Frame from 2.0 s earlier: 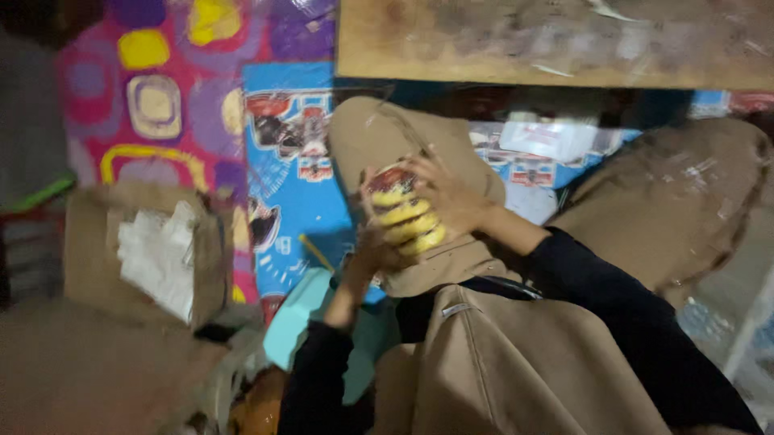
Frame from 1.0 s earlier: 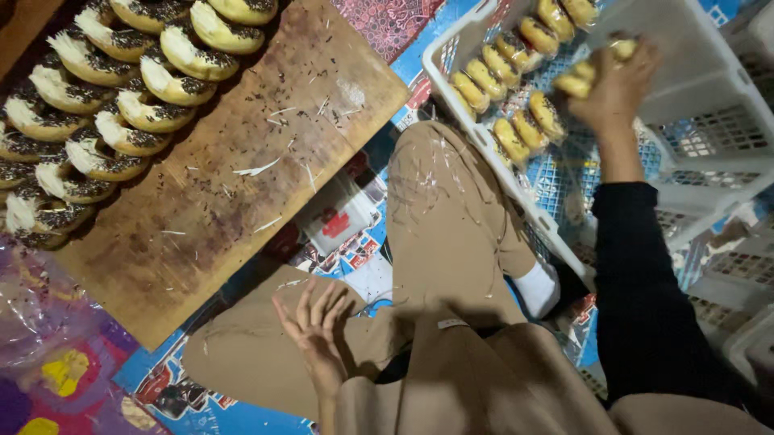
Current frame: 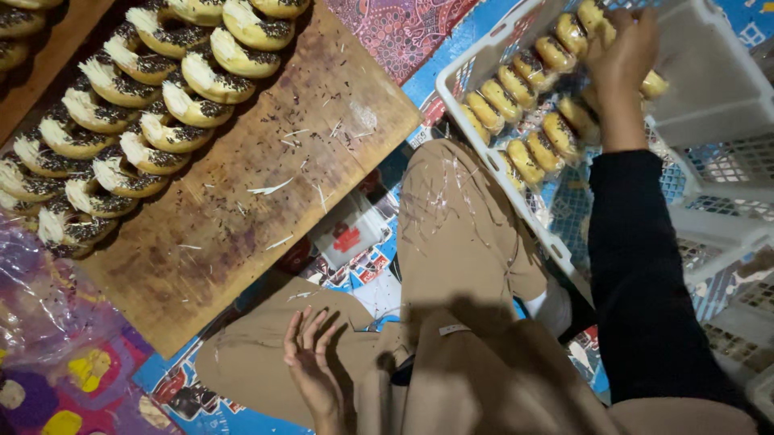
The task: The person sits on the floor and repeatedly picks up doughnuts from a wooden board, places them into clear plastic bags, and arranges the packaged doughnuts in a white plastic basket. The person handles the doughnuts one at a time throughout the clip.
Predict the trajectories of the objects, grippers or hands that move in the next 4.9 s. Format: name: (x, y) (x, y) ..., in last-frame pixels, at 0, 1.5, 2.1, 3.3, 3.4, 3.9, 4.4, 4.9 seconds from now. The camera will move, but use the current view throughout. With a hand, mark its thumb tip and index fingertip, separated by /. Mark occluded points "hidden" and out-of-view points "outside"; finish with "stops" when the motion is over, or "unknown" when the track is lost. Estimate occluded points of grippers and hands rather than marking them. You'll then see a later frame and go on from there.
doughnut with sprinkles and cheese: (278, 5) hidden hidden (271, 11) (291, 21) (258, 174) (189, 382) (202, 416)
clear plastic bag with red logo: hidden (335, 261) (336, 257) (212, 326) (202, 334) (203, 313) (199, 354) (193, 419)
left hand: (287, 357)/(300, 315) (344, 281)/(317, 265) (352, 274)/(325, 262) (197, 323)/(190, 315) (186, 333)/(183, 324) (180, 327)/(191, 292) (203, 359)/(202, 311) (250, 377)/(248, 319)
right hand: (589, 47)/(602, 21) (366, 276)/(359, 263) (331, 239)/(321, 217) (254, 3)/outside (278, 23)/outside (286, 188)/(272, 122) (252, 352)/(224, 320) (245, 407)/(214, 354)

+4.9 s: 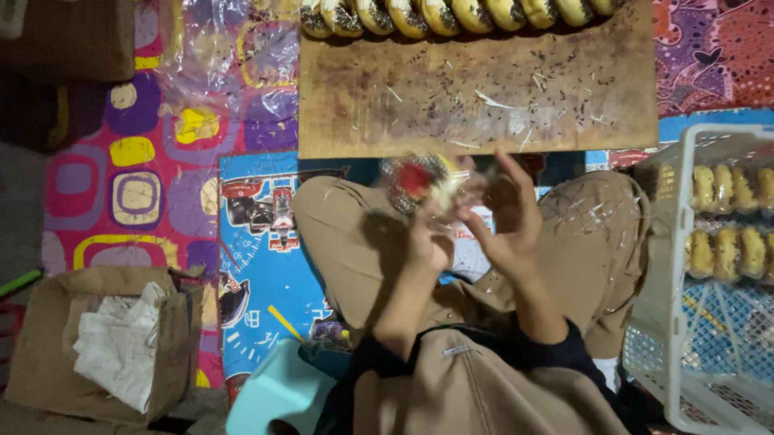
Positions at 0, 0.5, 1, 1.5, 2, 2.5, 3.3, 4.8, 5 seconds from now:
doughnut with sprinkles and cheese: (426, 187) (492, 219) (431, 241) (379, 188) (414, 182) (422, 179) stops
doughnut with sprinkles and cheese: (605, 5) hidden hidden hidden hidden hidden hidden (449, 180) (471, 270)
clear plastic bag with red logo: (420, 184) (490, 221) (431, 242) (379, 188) (414, 182) (422, 179) stops
clear plastic bag with red logo: (479, 189) (479, 189) (479, 189) (479, 189) (468, 193) (482, 187) (397, 146) (438, 183) (475, 270)
left hand: (431, 201)/(446, 165) (474, 248)/(465, 234) (413, 254)/(410, 252) (347, 190)/(343, 199) (394, 180)/(389, 182) (493, 189)/(494, 182) (382, 134)/(378, 127) (427, 201)/(415, 175) (455, 212)/(456, 201)
right hand: (459, 209)/(501, 146) (528, 232)/(515, 197) (523, 206)/(527, 178) (406, 180)/(413, 196) (477, 175)/(479, 163) (503, 222)/(498, 213) unknown

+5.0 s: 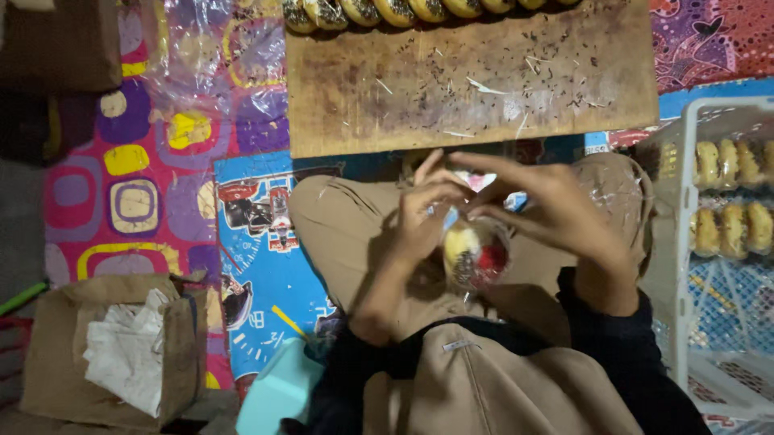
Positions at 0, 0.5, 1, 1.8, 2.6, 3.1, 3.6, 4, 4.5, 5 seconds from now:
doughnut with sprinkles and cheese: (474, 253) (470, 195) (395, 211) (416, 175) (420, 161) stops
doughnut with sprinkles and cheese: outside outside outside outside outside outside (540, 53) (438, 134) (460, 207) (505, 197)
clear plastic bag with red logo: (479, 253) (472, 194) (393, 212) (416, 174) (420, 161) stops
clear plastic bag with red logo: hidden hidden hidden (463, 187) (472, 126) (375, 129) (386, 104) (424, 120) (460, 207) (511, 197)
left hand: (457, 193)/(458, 182) (456, 220)/(458, 209) (354, 159)/(355, 163) (401, 169)/(393, 164) (453, 127)/(445, 107) (350, 126)/(362, 111) (348, 105)/(378, 96) (391, 139)/(403, 93) (437, 193)/(450, 180) (489, 221)/(485, 213)
right hand: (479, 216)/(464, 160) (492, 219)/(495, 212) (434, 189)/(425, 165) (479, 171)/(480, 159) (476, 177)/(480, 124) outside (522, 69)/(605, 2) (443, 159)/(508, 65) (492, 219)/(463, 161) (508, 232)/(503, 221)

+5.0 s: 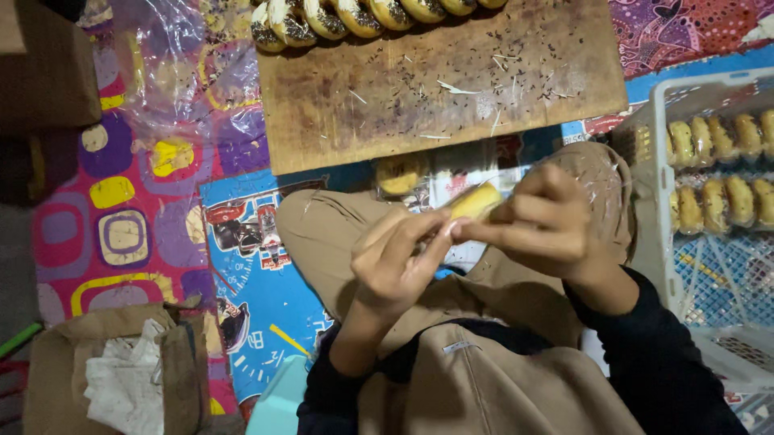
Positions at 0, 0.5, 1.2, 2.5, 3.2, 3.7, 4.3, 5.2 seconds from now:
doughnut with sprinkles and cheese: (473, 204) (405, 209) (389, 250) (396, 171) stops
clear plastic bag with red logo: (472, 205) (409, 212) (390, 250) (396, 171) stops
clear plastic bag with red logo: (460, 179) (460, 179) hidden (454, 184) (456, 176) (508, 200) (386, 169) (325, 196)
left hand: (455, 230)/(448, 224) (408, 260)/(408, 238) (350, 205)/(352, 201) (439, 263)/(436, 275) (463, 227)/(459, 218) (511, 222)/(524, 205) (362, 168)/(366, 155) (298, 198)/(297, 186)
right hand: (479, 237)/(471, 228) (455, 252)/(442, 236) (458, 222)/(437, 174) (461, 180)/(461, 183) (470, 164)/(467, 149) (509, 226)/(502, 198) (459, 230)/(439, 219) outside

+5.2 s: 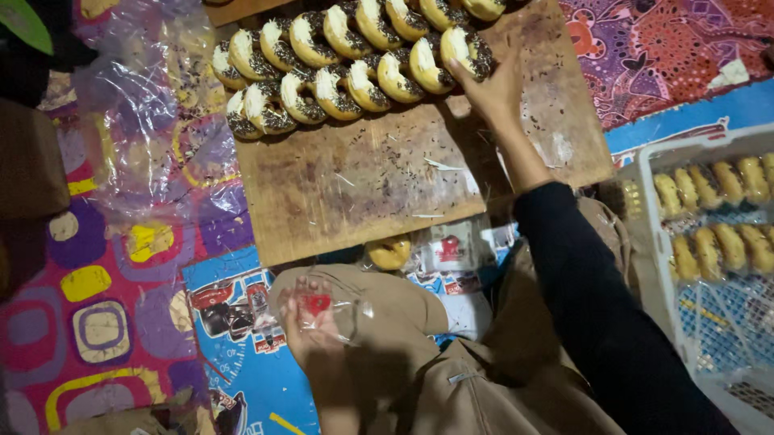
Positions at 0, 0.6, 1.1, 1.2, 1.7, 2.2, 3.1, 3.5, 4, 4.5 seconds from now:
doughnut with sprinkles and cheese: (466, 54) (521, 112) (473, 294) (466, 321) (456, 358) (472, 354) (487, 341) (495, 339) (512, 347) (494, 332)
clear plastic bag with red logo: (319, 303) (333, 286) (373, 260) (391, 273) (390, 282) (406, 280) (406, 271) (405, 272) (426, 273) (424, 288)
left hand: (290, 304)/(287, 289) (306, 279)/(312, 261) (343, 264)/(359, 240) (369, 281)/(383, 252) (365, 300)/(376, 270) (383, 293)/(399, 262) (384, 282)/(393, 247) (374, 280)/(382, 243) (387, 293)/(396, 246) (434, 318)/(376, 240)
right hand: (455, 68)/(517, 32) (522, 142)/(568, 69) (467, 303)/(532, 210) (459, 332)/(522, 251) (450, 357)/(495, 287) (461, 346)/(505, 286) (476, 330)/(518, 267) (480, 331)/(535, 274) (493, 339)/(579, 285) (484, 333)/(551, 271)

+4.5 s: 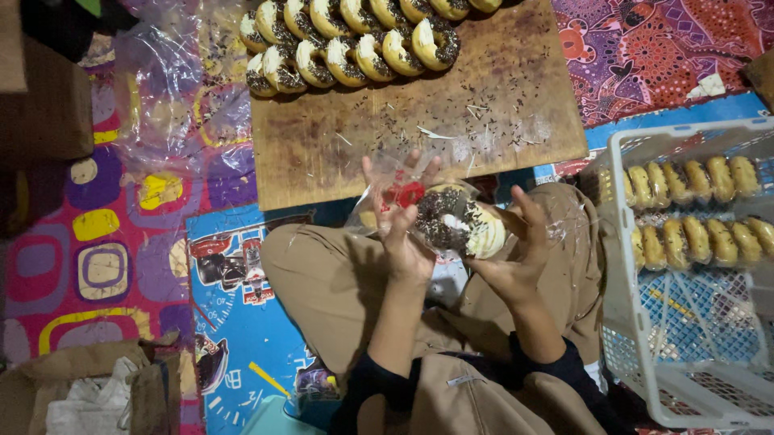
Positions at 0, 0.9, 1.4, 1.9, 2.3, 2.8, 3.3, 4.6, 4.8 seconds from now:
doughnut with sprinkles and cheese: (369, 217) (369, 217) (369, 217) (369, 217) (369, 217) (369, 217) (369, 217) (321, 321) (332, 321)
doughnut with sprinkles and cheese: (461, 222) (435, 221) (423, 226) (461, 265) (447, 279) (348, 258) (350, 278) (323, 307) (328, 306)
clear plastic bag with red logo: (369, 217) (369, 217) (369, 217) (369, 217) (369, 217) (369, 217) (369, 217) (321, 321) (332, 321)
clear plastic bag with red logo: (408, 196) (427, 221) (421, 226) (461, 267) (449, 289) (348, 260) (350, 278) (323, 307) (328, 306)
left hand: (412, 214)/(372, 157) (415, 253)/(439, 196) (412, 237)/(414, 214) (440, 269)/(435, 258) (422, 274)/(414, 261) (303, 220)/(309, 220) (326, 287)/(324, 290) (356, 365)/(342, 320) (346, 355)/(316, 317)
right hand: (457, 255)/(518, 193) (436, 255)/(489, 198) (445, 253)/(458, 205) (485, 258)/(481, 216) (440, 291)/(439, 272) (447, 268)/(429, 221) (373, 278)/(383, 283) (357, 364)/(341, 294) (349, 363)/(321, 330)

